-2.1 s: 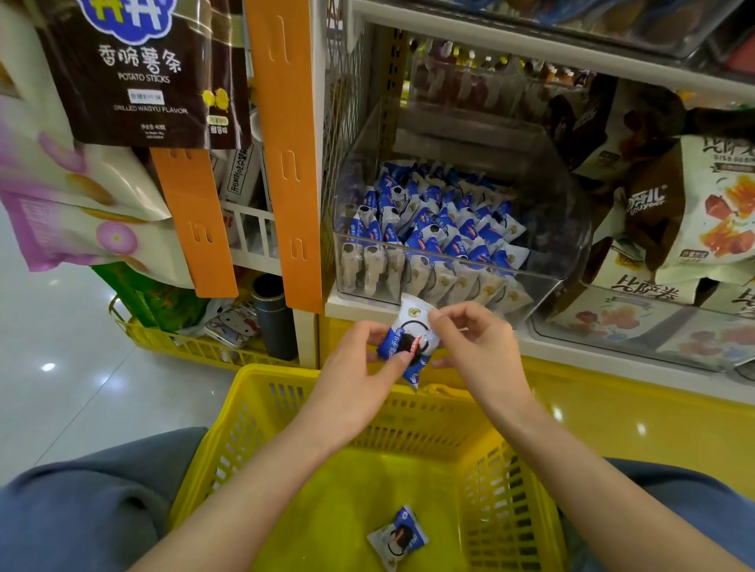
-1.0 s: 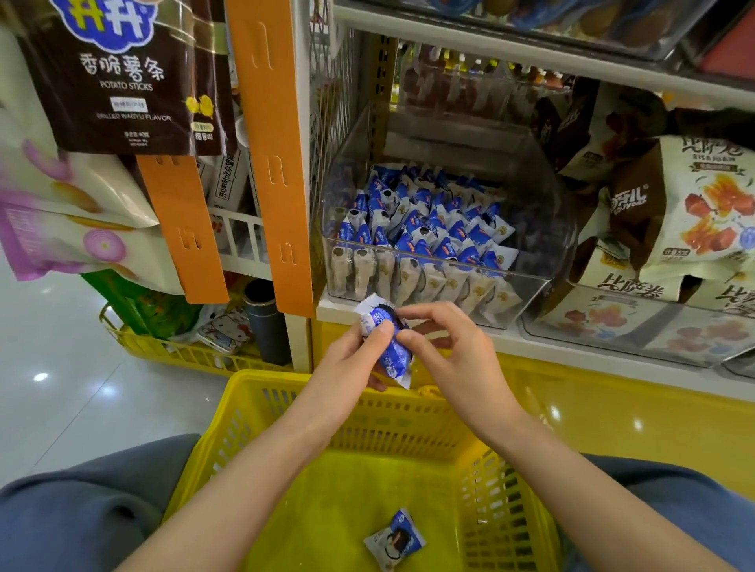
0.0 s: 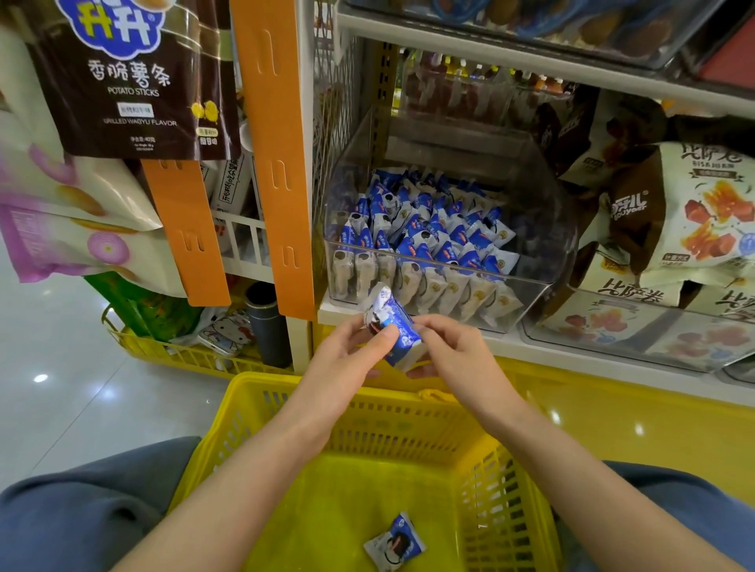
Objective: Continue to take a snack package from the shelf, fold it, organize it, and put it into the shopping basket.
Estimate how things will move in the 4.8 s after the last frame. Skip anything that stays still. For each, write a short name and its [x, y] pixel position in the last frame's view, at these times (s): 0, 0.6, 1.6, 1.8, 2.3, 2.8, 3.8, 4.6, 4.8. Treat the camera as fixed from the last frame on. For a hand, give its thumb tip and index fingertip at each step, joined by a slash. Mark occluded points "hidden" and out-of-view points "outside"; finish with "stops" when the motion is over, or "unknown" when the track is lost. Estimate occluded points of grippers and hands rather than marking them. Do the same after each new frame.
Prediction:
blue and white cookie packet: [393, 327] [388, 329] [337, 296] [324, 284] [320, 278] [331, 289] [414, 199] [399, 215] [396, 223]
blue and white cookie packet: hidden hidden hidden [411, 233] [409, 227] [370, 301] [317, 280] [315, 275] [322, 280]
left hand: [399, 326]/[393, 311] [382, 311]/[381, 302] [342, 281]/[339, 272] [325, 268]/[320, 256] [321, 259]/[317, 245] [335, 262]/[365, 260] [319, 261]/[335, 259] [317, 250]/[326, 252] [323, 255]/[327, 254]
right hand: [409, 324]/[388, 325] [414, 304]/[394, 327] [430, 191]/[420, 192] [412, 222]/[423, 216] [411, 225]/[418, 213] [341, 268]/[344, 262] [421, 189]/[430, 172] [389, 225]/[406, 227] [393, 197]/[403, 207]

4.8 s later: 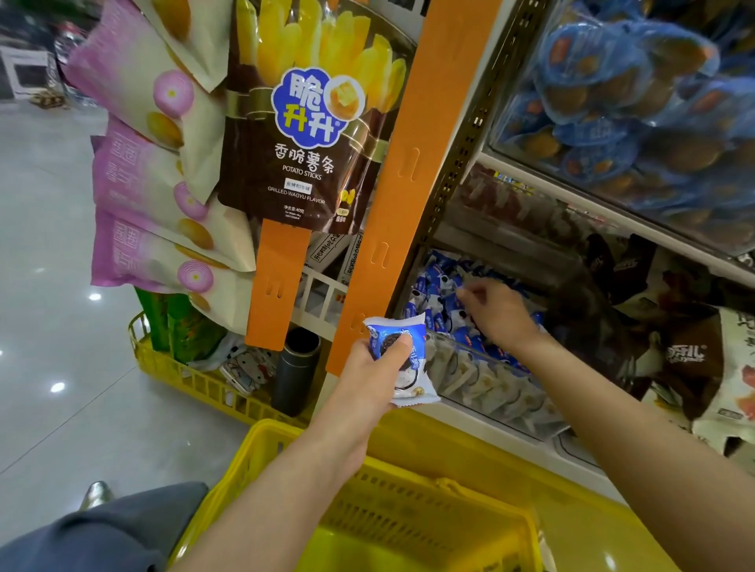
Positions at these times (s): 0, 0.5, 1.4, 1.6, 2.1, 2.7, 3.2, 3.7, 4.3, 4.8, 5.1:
blue and white cookie packet: [401, 359] [437, 425] [465, 398] [446, 403] [445, 465] [459, 423] [427, 422] [452, 412] [447, 421] [442, 427] [438, 437]
left hand: [408, 336]/[405, 333] [452, 405]/[447, 389] [448, 416]/[439, 405] [418, 388]/[423, 390] [442, 418]/[451, 437] [422, 407]/[424, 410] [426, 397]/[431, 398] [446, 420]/[439, 382] [426, 440]/[428, 413] [432, 408]/[439, 383] [430, 417]/[425, 403]
right hand: [458, 286]/[461, 296] [453, 388]/[444, 388] [497, 387]/[493, 392] [468, 412]/[466, 413] [444, 420]/[441, 416] [479, 397]/[477, 398] [432, 461]/[428, 444] [454, 412]/[449, 401] [435, 425]/[451, 419] [429, 428]/[450, 409] [422, 440]/[445, 417]

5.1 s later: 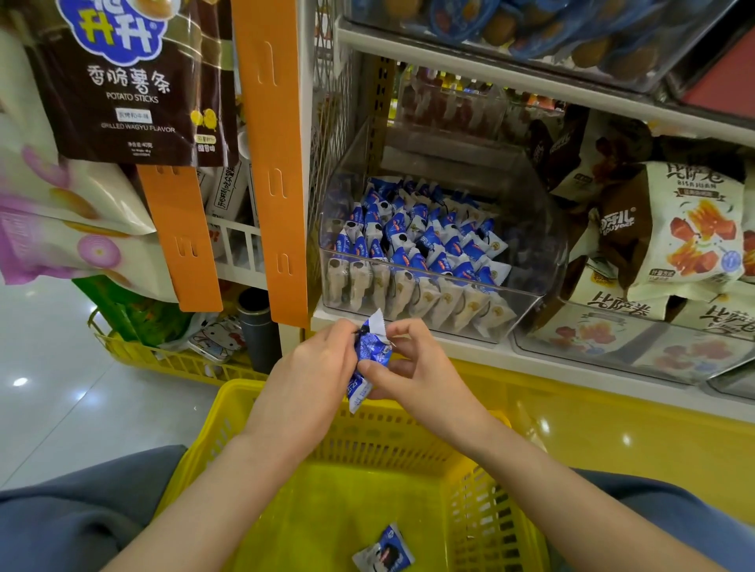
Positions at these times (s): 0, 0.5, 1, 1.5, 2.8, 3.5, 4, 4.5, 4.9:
blue and white cookie packet: [369, 357] [371, 346] [350, 328] [340, 304] [350, 289] [346, 306] [371, 281] [433, 223] [428, 235]
blue and white cookie packet: hidden hidden hidden hidden [435, 206] [363, 352] [341, 310] [345, 289] [354, 289]
left hand: [360, 340]/[359, 329] [381, 333]/[379, 315] [322, 289]/[352, 296] [338, 286]/[347, 288] [339, 279]/[351, 291] [335, 281]/[370, 276] [337, 285]/[355, 277] [339, 273]/[343, 260] [350, 273]/[351, 258]
right hand: [355, 363]/[375, 337] [353, 369]/[382, 310] [371, 347]/[371, 329] [426, 206]/[417, 191] [443, 164]/[453, 155] [364, 276]/[356, 267] [369, 281]/[377, 271] [434, 218]/[451, 198] [419, 234]/[431, 221]

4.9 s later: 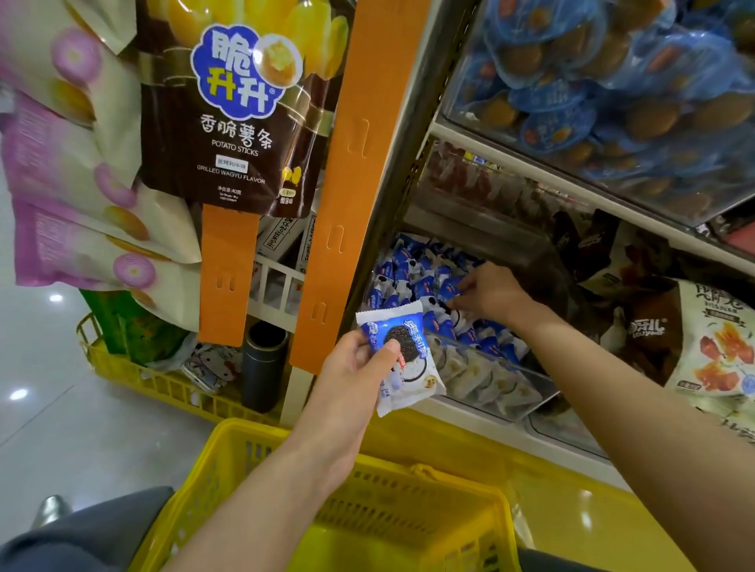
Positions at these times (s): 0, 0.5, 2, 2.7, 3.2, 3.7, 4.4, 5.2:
blue and white cookie packet: [401, 356] [404, 358] [409, 397] [410, 440] [402, 402] [415, 462] [401, 391] [420, 410]
left hand: [399, 340]/[401, 324] [403, 341]/[403, 325] [412, 385]/[415, 357] [418, 396]/[422, 404] [377, 372]/[384, 381] [410, 404]/[418, 424] [394, 379]/[417, 384] [422, 422]/[434, 393]
right hand: [447, 299]/[458, 287] [437, 299]/[452, 305] [427, 359]/[425, 344] [428, 399]/[428, 406] [406, 445]/[413, 407] [413, 413]/[416, 419] [416, 432]/[411, 426] [423, 401]/[418, 403]

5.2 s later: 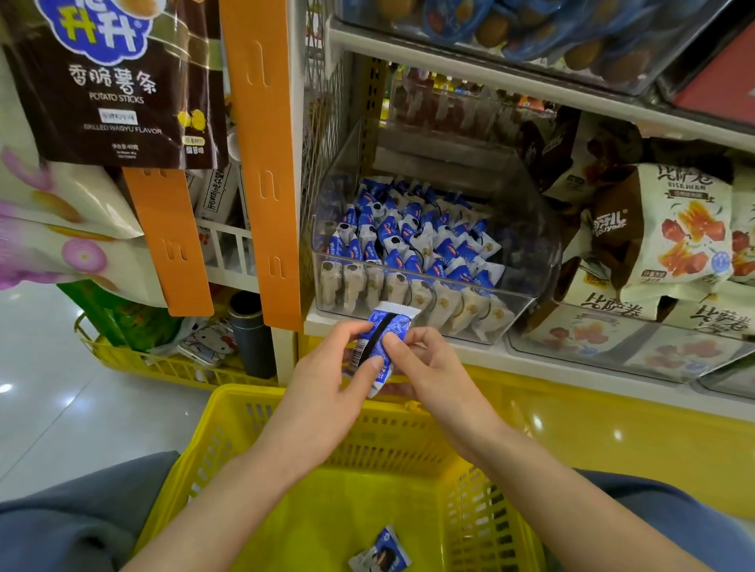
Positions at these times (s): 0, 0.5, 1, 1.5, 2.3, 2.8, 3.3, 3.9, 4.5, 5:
blue and white cookie packet: [380, 343] [369, 356] [368, 363] [357, 338] [350, 303] [350, 301] [352, 289] [356, 320] [376, 304] [458, 230]
blue and white cookie packet: hidden hidden hidden hidden hidden [453, 242] [430, 229] [385, 331] [335, 316] [336, 303]
left hand: [382, 354]/[387, 323] [351, 339]/[364, 318] [356, 328]/[369, 338] [348, 317]/[356, 304] [354, 296]/[358, 281] [354, 293]/[356, 277] [349, 285]/[361, 271] [350, 295]/[370, 295] [352, 295]/[338, 281] [332, 283]/[327, 270]
right hand: [382, 334]/[382, 338] [360, 357]/[369, 324] [351, 371]/[370, 326] [357, 361]/[356, 342] [453, 210]/[450, 204] [443, 243]/[449, 252] [439, 202]/[440, 192] [370, 276]/[373, 266] [374, 313]/[375, 287] [453, 225]/[467, 209]

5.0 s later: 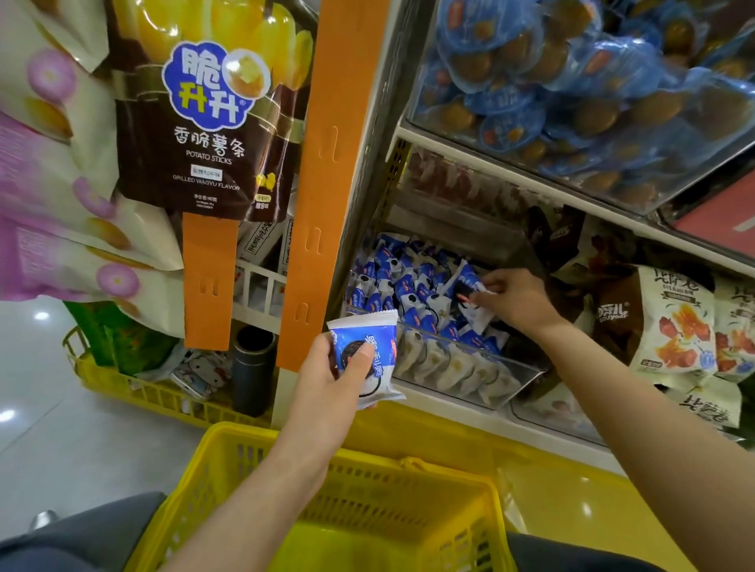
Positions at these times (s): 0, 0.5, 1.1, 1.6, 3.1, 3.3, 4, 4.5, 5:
blue and white cookie packet: [471, 296] [458, 301] [440, 305] hidden hidden hidden hidden hidden hidden
blue and white cookie packet: [366, 357] [371, 355] [371, 354] [368, 357] [406, 410] [411, 385] [394, 424] [407, 441] [413, 392]
left hand: [366, 339]/[359, 325] [370, 335]/[363, 323] [371, 333]/[362, 320] [368, 335]/[359, 324] [413, 402]/[397, 383] [392, 384]/[385, 364] [382, 374]/[392, 379] [394, 387]/[407, 399] [373, 378]/[405, 407]
right hand: [468, 291]/[480, 277] [453, 292]/[464, 278] [426, 280]/[433, 289] [430, 306]/[431, 311] [425, 377]/[422, 383] [438, 377]/[431, 382] [388, 408]/[395, 391] [401, 393]/[403, 398] [427, 376]/[425, 376]

